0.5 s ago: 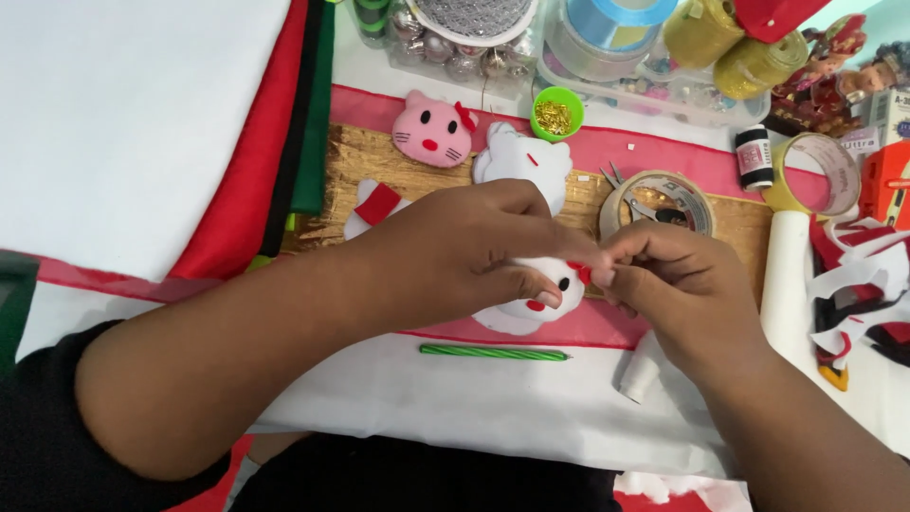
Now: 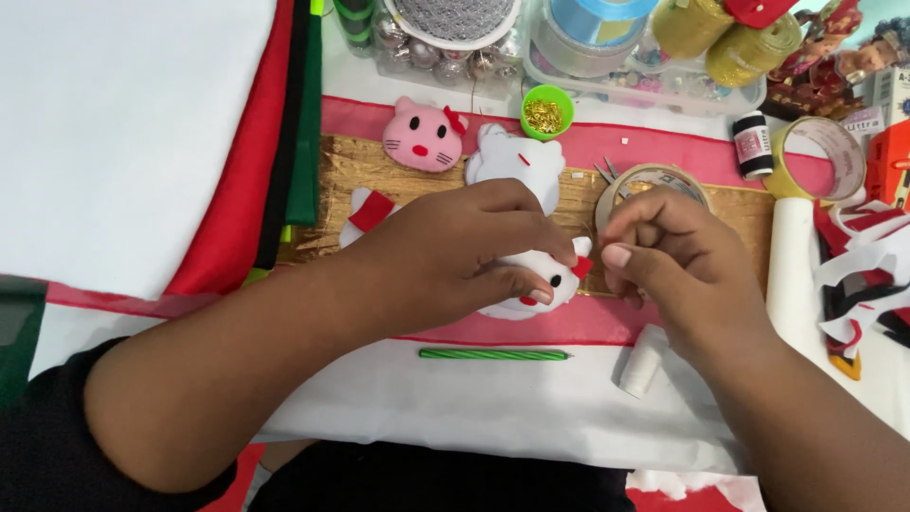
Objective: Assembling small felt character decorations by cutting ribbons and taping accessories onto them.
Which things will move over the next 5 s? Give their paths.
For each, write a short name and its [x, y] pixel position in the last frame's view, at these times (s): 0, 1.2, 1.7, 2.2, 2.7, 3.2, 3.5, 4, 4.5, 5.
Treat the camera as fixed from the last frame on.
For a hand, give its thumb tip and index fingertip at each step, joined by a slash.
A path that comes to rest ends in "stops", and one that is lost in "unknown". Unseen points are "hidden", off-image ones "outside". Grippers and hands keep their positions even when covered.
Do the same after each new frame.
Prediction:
white felt cat head with red bow: [537, 283] [530, 242] [559, 232] [604, 216] [563, 237] [547, 229] [556, 244] [555, 248] [557, 252] [529, 184]
flat white felt cat-head cutout: [509, 302] [495, 271] [517, 270] [544, 276] [517, 280] stops
left hand: [541, 282]/[570, 260] [499, 238]/[552, 123] [530, 232]/[551, 135] [495, 294]/[557, 242] [548, 278]/[572, 170] [537, 266]/[539, 200] [542, 285]/[548, 221] [540, 286]/[550, 227] [542, 292]/[553, 229] [511, 210]/[529, 151]
right hand: [612, 251]/[611, 241] [584, 253]/[575, 221] [616, 218]/[608, 190] [672, 215]/[676, 187] [627, 236]/[632, 209] [622, 225]/[626, 218] [596, 232]/[611, 220] [597, 236]/[609, 222] [600, 234]/[608, 231] [642, 206]/[638, 191]

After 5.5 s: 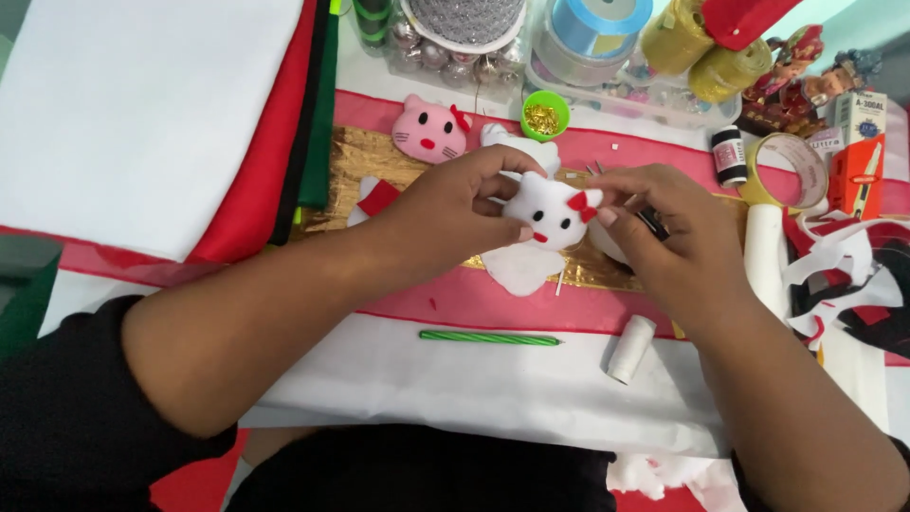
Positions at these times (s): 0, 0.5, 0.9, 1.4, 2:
white felt cat head with red bow: [549, 212] [567, 199] [625, 133] [606, 125] [604, 123]
left hand: [525, 234]/[541, 187] [526, 223]/[541, 161] [514, 211]/[534, 172] [468, 162]/[508, 133] [415, 118]/[448, 49]
right hand: [608, 209]/[588, 177] [624, 187]/[621, 191] [687, 122]/[682, 119] [649, 97]/[644, 99] [715, 120]/[693, 114]

